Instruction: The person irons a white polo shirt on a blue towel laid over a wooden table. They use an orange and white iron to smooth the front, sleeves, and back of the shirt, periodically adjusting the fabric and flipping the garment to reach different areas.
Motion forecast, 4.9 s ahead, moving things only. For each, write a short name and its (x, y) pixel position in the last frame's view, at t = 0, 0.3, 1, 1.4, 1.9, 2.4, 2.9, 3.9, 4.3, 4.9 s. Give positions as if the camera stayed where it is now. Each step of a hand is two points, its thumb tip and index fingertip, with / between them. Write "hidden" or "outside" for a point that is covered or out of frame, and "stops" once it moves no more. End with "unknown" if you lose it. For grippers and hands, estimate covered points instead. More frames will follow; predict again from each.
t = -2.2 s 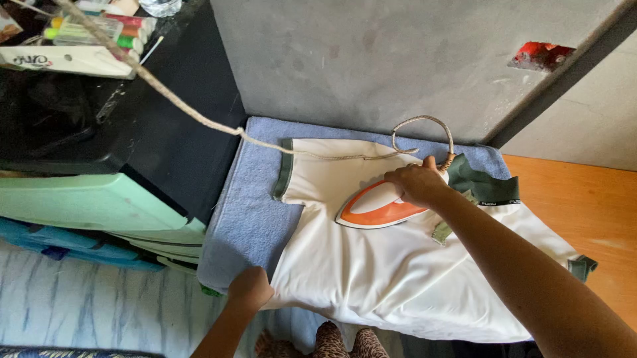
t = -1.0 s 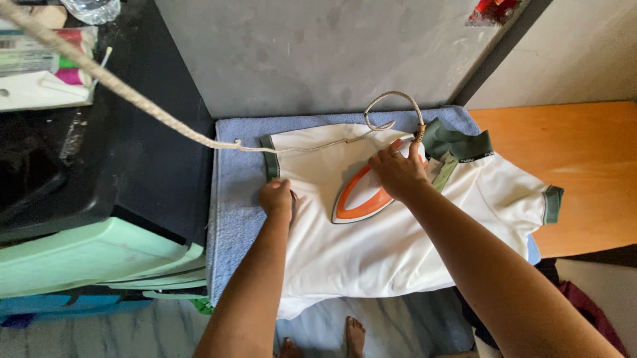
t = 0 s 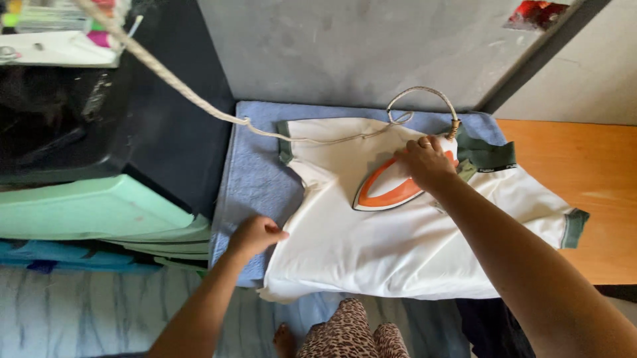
orange and white iron: (400, 181) (358, 212) (383, 210) (319, 241) (381, 190) (322, 228) (364, 204) (341, 215) (344, 226) (368, 197)
left hand: (284, 236)/(275, 235) (284, 237)/(279, 237) (278, 236)/(274, 235) (273, 231)/(272, 231) (279, 262)/(271, 259) (271, 258)/(262, 256) (269, 259)/(265, 257) (281, 201)/(277, 210) (295, 158)/(295, 159) (279, 169)/(269, 164)
right hand: (407, 164)/(397, 155) (365, 198)/(354, 187) (388, 194)/(377, 186) (321, 234)/(311, 223) (381, 171)/(377, 166) (323, 217)/(316, 205) (363, 195)/(356, 181) (345, 201)/(337, 189) (348, 222)/(332, 212) (382, 178)/(368, 169)

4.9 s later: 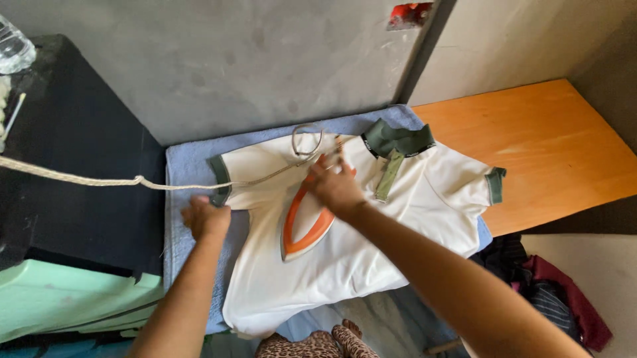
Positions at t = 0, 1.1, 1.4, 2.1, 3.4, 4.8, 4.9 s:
orange and white iron: (313, 211) (493, 83) (487, 84) (480, 88) stops
white polo shirt with green collar: (353, 224) (363, 196) (363, 196) (355, 205) (337, 197) (310, 205) (319, 193)
left hand: (227, 205)/(215, 202) (324, 118)/(333, 120) (332, 115)/(331, 109) (242, 196)/(210, 206) (166, 139)/(176, 138) (140, 175)/(131, 167) (128, 138)/(108, 131)
right hand: (320, 190)/(306, 185) (473, 122)/(489, 109) (464, 123)/(483, 115) (441, 174)/(463, 162) (474, 68)/(479, 63) (383, 134)/(391, 121) (386, 111)/(394, 103)

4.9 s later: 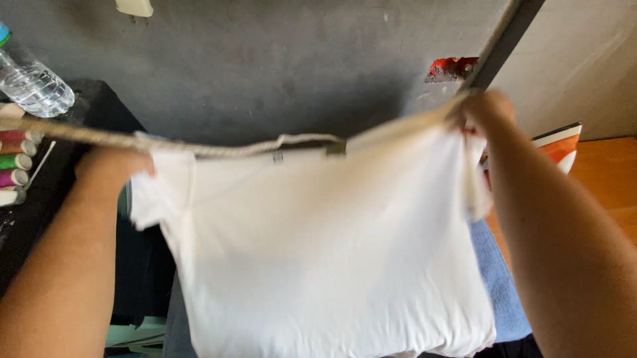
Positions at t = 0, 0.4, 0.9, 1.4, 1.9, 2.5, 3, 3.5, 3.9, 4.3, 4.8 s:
orange and white iron: (552, 151) (552, 151) (552, 151) (552, 151) (552, 151) (552, 151) (552, 151) (552, 151) (549, 154) outside outside
left hand: (148, 170)/(132, 160) (184, 195)/(166, 193) (230, 197)/(223, 182) (234, 160)/(229, 153) (231, 192)/(226, 182) (233, 229)/(223, 239) (202, 222)/(200, 213) (310, 205)/(291, 190) (345, 161)/(350, 145) (375, 91)/(386, 99) (402, 84)/(384, 117)
right hand: (418, 160)/(429, 151) (423, 152)/(421, 151) (417, 186)/(417, 177) (428, 154)/(428, 144) (463, 184)/(465, 172) (425, 210)/(434, 217) (465, 207)/(478, 195) (526, 184)/(563, 179) (521, 178)/(540, 172) (581, 161)/(613, 150) (604, 166)/outside

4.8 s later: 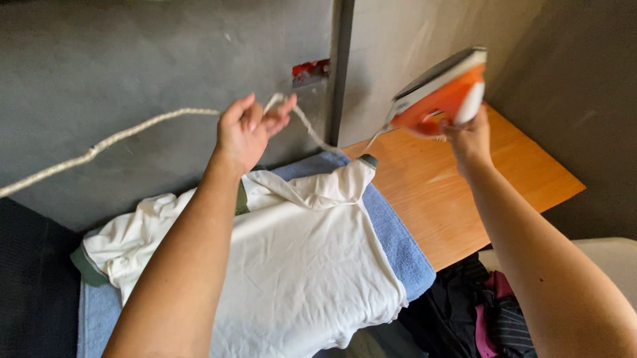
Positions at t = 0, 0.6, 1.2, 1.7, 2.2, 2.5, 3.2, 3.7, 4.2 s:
orange and white iron: (441, 97) (429, 240) (325, 274) (366, 248) (374, 231) (377, 230) (375, 228) (359, 234) (341, 251)
white polo shirt with green collar: (264, 268) (264, 268) (264, 268) (248, 268) (254, 242) (260, 235) (258, 261) (258, 261) (264, 266)
left hand: (250, 93)/(244, 125) (229, 334)/(253, 287) (246, 260)/(256, 253) (307, 223)/(318, 217) (331, 162)/(333, 150) (359, 187)/(362, 185) (313, 185)/(316, 182) (164, 290)/(136, 289) (145, 305)/(140, 313)
right hand: (442, 124)/(458, 102) (413, 212)/(411, 197) (309, 250)/(327, 241) (356, 232)/(375, 232) (357, 231)/(380, 236) (359, 237)/(381, 240) (364, 221)/(381, 225) (360, 216)/(369, 219) (352, 227)/(362, 223)

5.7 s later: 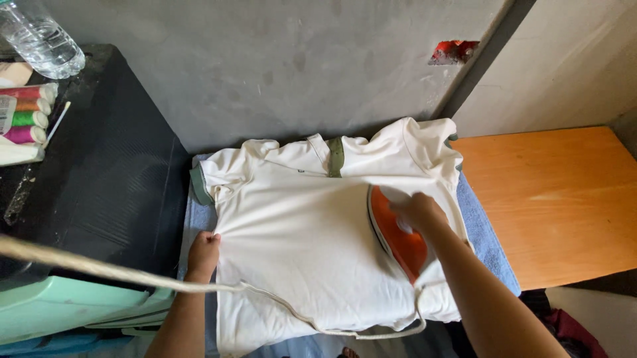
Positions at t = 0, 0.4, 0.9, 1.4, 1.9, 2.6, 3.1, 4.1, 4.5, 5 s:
orange and white iron: (401, 234) (395, 257) (387, 231) (335, 231) (336, 229) (356, 234) (270, 252) (282, 252) (274, 261) (266, 268)
white polo shirt with green collar: (323, 234) (328, 235) (328, 234) (337, 233) (339, 232) (345, 226) (350, 220) stops
left hand: (219, 234)/(215, 238) (220, 236)/(219, 241) (215, 232)/(210, 235) (215, 232)/(210, 236) (217, 231)/(212, 233) (228, 276)/(220, 281) (217, 279)/(210, 285) (228, 283)/(221, 288) (230, 293)/(220, 303) (226, 304)/(221, 303)
right hand: (392, 207)/(406, 221) (378, 237)/(395, 238) (377, 221)/(386, 217) (326, 225)/(334, 214) (330, 211)/(340, 198) (354, 226)/(357, 214) (258, 240)/(265, 227) (278, 243)/(279, 226) (271, 260)/(268, 243) (268, 267)/(265, 249)

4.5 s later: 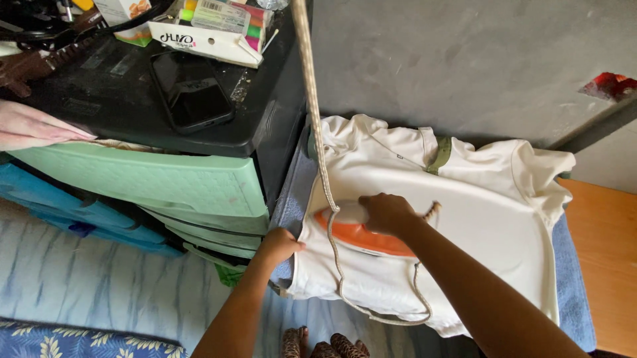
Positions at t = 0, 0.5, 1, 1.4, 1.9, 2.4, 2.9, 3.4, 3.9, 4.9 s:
orange and white iron: (368, 229) (358, 233) (385, 235) (374, 233) (451, 251) (389, 247) (519, 301) (479, 279) (438, 265) (516, 309)
white polo shirt with green collar: (423, 229) (426, 228) (424, 226) (424, 226) (418, 230) (412, 230) (412, 232) (396, 230) (399, 232) (405, 234)
left hand: (305, 247)/(291, 252) (301, 254)/(294, 252) (297, 255)/(288, 256) (294, 253)/(286, 255) (291, 248)/(284, 250) (304, 215)/(297, 216) (300, 213)/(289, 213) (284, 207)/(280, 212) (281, 204)/(274, 206) (323, 211)/(313, 193)
right hand: (368, 227)/(366, 211) (362, 232)/(361, 216) (383, 229)/(382, 215) (372, 228)/(373, 213) (457, 245)/(452, 229) (392, 240)/(399, 229) (537, 297)/(538, 285) (485, 272)/(484, 259) (446, 250)/(450, 246) (536, 300)/(544, 300)

